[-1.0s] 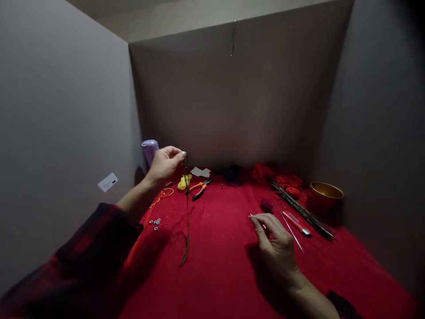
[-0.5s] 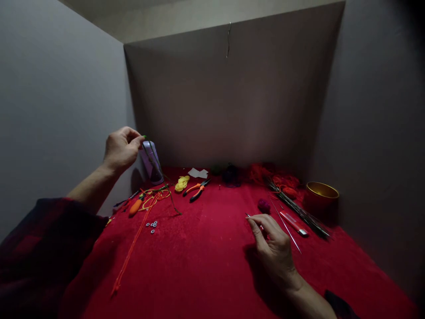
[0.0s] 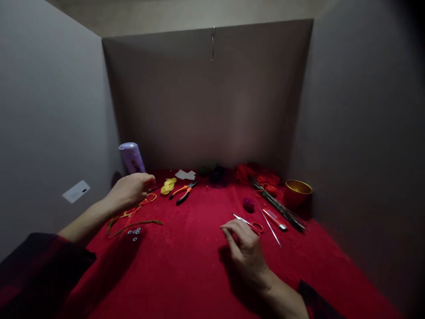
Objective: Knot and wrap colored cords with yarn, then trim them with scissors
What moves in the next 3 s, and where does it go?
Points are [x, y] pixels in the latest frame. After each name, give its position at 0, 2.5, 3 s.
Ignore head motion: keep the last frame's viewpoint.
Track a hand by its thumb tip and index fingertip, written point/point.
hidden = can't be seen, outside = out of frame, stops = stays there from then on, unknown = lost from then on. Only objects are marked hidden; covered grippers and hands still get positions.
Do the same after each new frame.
left hand: [156, 188]/[161, 190] [223, 172]/[221, 167] [224, 174]/[227, 169]

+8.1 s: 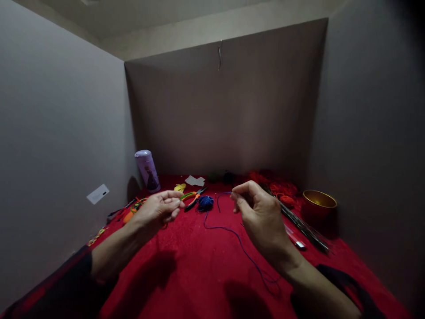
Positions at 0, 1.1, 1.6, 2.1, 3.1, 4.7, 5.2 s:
green cord: [186, 197] hidden [196, 204] [201, 205] [222, 193] [216, 216] [185, 234]
left hand: [182, 202]/[181, 196] [208, 207]/[209, 211] [211, 212]/[209, 224] [213, 212]/[212, 226] [206, 204]/[202, 221] [186, 196]/[183, 203] [212, 212]/[206, 222]
right hand: [238, 194]/[233, 199] [207, 207]/[208, 213] [211, 209]/[211, 214] [210, 213]/[211, 219] [267, 165]/[265, 171] unknown

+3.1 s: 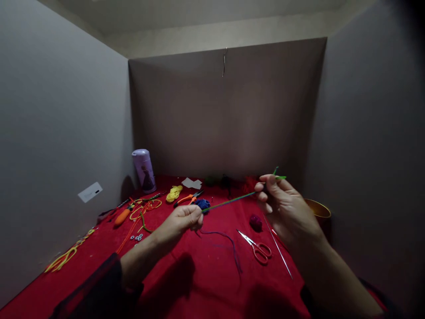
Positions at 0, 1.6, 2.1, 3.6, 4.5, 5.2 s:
green cord: [229, 201] [221, 218] [203, 232] [222, 239] [223, 242] [217, 241]
red-handled scissors: [256, 247] [256, 247] [256, 247] [251, 241] [289, 303] [284, 313]
left hand: [204, 209]/[199, 226] [183, 199]/[179, 206] [209, 218]/[203, 227] [207, 222]/[203, 231] [210, 230]/[205, 243] [215, 236]/[209, 250]

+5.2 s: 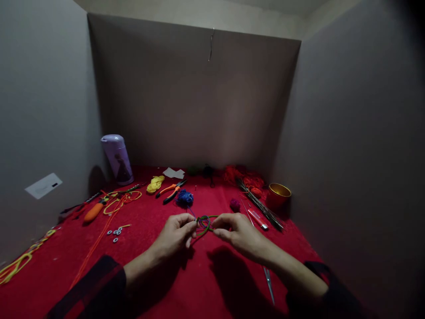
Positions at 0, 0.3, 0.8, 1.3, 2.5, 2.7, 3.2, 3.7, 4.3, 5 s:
green cord: [204, 225] [199, 227] [194, 221] [193, 224] [193, 223] [194, 221] [195, 219] [207, 201] [250, 178] [269, 161]
left hand: [202, 221]/[197, 233] [201, 226]/[197, 235] [194, 218]/[197, 223] [197, 216]/[191, 228] [197, 220]/[190, 233] [196, 218]/[193, 231] [198, 217]/[193, 229] [193, 209]/[190, 218] [188, 201]/[186, 207] [179, 190]/[175, 195]
right hand: [217, 230]/[211, 229] [198, 231]/[192, 215] [198, 220]/[198, 222] [195, 223]/[194, 216] [194, 214]/[198, 221] [195, 218]/[192, 215] [193, 211]/[197, 216] [233, 175]/[235, 180] [338, 156]/[347, 150] unknown

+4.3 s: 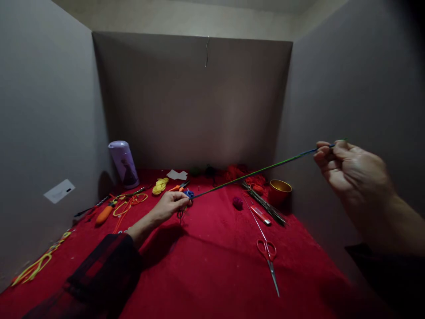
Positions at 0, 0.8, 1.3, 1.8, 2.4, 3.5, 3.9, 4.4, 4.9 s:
green cord: [249, 175] [267, 158] [254, 174] [207, 224] [205, 223] [196, 221] [195, 221] [193, 222] [190, 222]
left hand: [192, 199]/[190, 205] [183, 189]/[179, 194] [183, 184]/[181, 190] [197, 189]/[192, 195] [195, 201]/[193, 204] [192, 192]/[191, 190] [190, 189]/[189, 189] [189, 189]/[188, 187] [186, 188]/[185, 186]

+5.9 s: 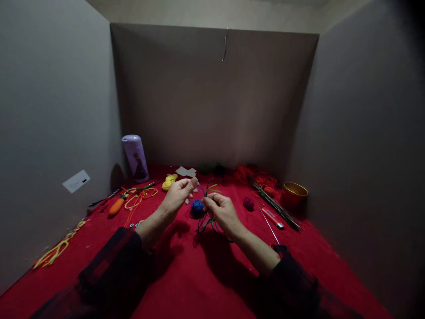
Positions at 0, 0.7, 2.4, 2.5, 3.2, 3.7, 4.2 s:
green cord: [208, 220] [217, 221] [255, 152] [252, 150] [188, 196] [189, 198] [205, 197]
red-handled scissors: [277, 259] [277, 259] [277, 259] [277, 259] hidden hidden [286, 265]
left hand: [201, 181]/[200, 187] [210, 195]/[213, 197] [195, 189]/[191, 196] [194, 188]/[191, 195] [186, 191]/[190, 187] [189, 185]/[190, 186] [186, 184]/[189, 183]
right hand: [204, 198]/[203, 205] [208, 183]/[208, 190] [333, 101]/[327, 103] [325, 102]/[319, 102] [203, 201]/[204, 206] [192, 202]/[195, 206] [293, 261]/[292, 272]

